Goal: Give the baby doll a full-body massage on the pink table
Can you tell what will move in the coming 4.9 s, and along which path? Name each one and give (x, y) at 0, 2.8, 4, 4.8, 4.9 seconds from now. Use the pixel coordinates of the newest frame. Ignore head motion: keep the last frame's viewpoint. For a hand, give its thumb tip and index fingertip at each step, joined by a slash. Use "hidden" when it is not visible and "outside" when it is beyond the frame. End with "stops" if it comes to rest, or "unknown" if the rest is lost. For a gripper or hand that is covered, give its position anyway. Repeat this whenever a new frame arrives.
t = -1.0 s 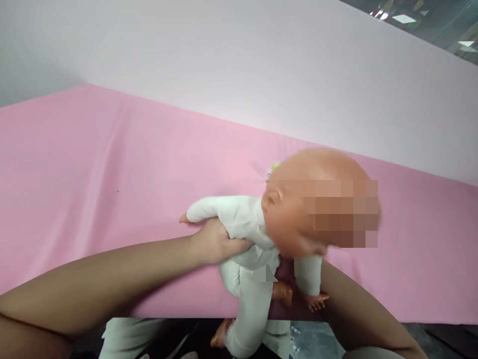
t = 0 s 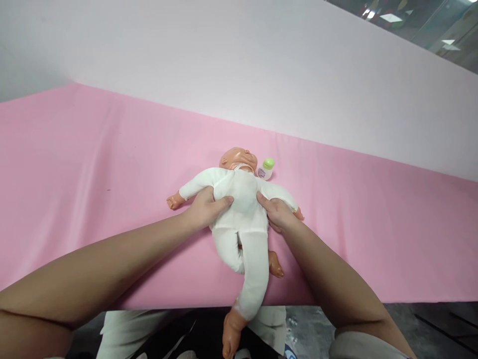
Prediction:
baby doll with white cloth body: (240, 206) (230, 202) stops
right hand: (256, 193)/(262, 212) (243, 146)/(245, 144) (240, 154)/(246, 147) stops

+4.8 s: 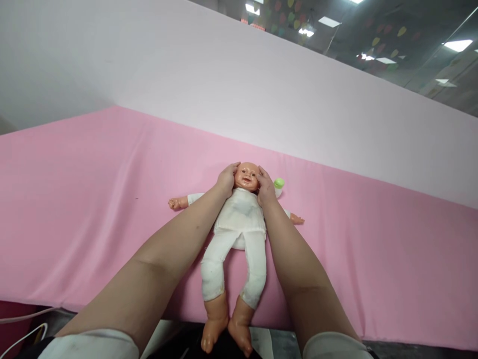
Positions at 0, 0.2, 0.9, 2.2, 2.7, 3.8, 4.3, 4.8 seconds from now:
left hand: (240, 168)/(241, 163) (243, 170)/(241, 163) (241, 168)/(241, 164) (246, 171)/(243, 164) (248, 168)/(245, 166) (248, 169)/(245, 167) (249, 172)/(245, 165) (241, 167)/(245, 168)

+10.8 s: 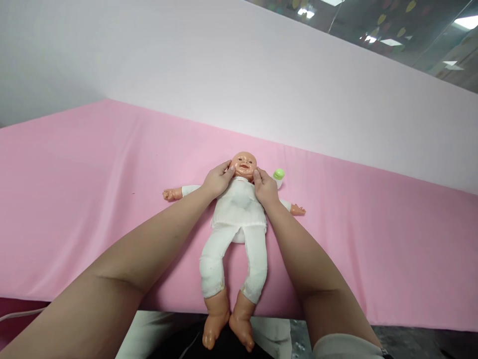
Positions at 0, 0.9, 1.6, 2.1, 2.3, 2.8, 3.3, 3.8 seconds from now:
left hand: (235, 167)/(235, 162) (236, 168)/(235, 163) (235, 168)/(234, 161) (234, 167)/(227, 155) (242, 169)/(237, 154) (278, 167)/(277, 173) (271, 164)/(274, 170) (249, 160)/(260, 165)
right hand: (254, 171)/(253, 168) (254, 172)/(254, 170) (252, 173)/(254, 172) (268, 182)/(274, 167) (271, 186)/(280, 167) (276, 186)/(277, 169) (275, 186)/(278, 169) (270, 181)/(267, 165)

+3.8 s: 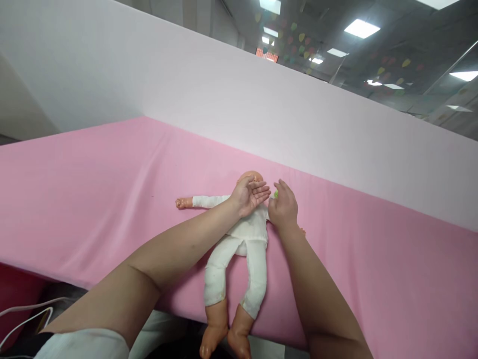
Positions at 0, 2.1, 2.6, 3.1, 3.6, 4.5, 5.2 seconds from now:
left hand: (256, 177)/(265, 183) (237, 161)/(256, 169) (241, 165)/(263, 173) unknown
right hand: (272, 199)/(272, 184) (227, 216)/(241, 184) (216, 228)/(238, 186) (227, 214)/(241, 185) (215, 229)/(235, 187) (220, 226)/(231, 192) (227, 217)/(239, 191)

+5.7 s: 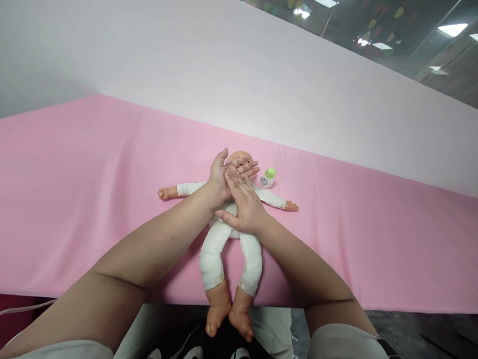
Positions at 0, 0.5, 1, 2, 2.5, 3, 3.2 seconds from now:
left hand: (228, 148)/(248, 157) (222, 144)/(241, 152) (235, 162)/(234, 169) (226, 192)/(229, 185) (237, 229)/(252, 223) (232, 198)/(239, 186) (225, 188)/(230, 182)
right hand: (214, 212)/(225, 170) (220, 200)/(224, 177) (232, 197)/(227, 195) (244, 201)/(240, 186) (259, 201)/(249, 185) stops

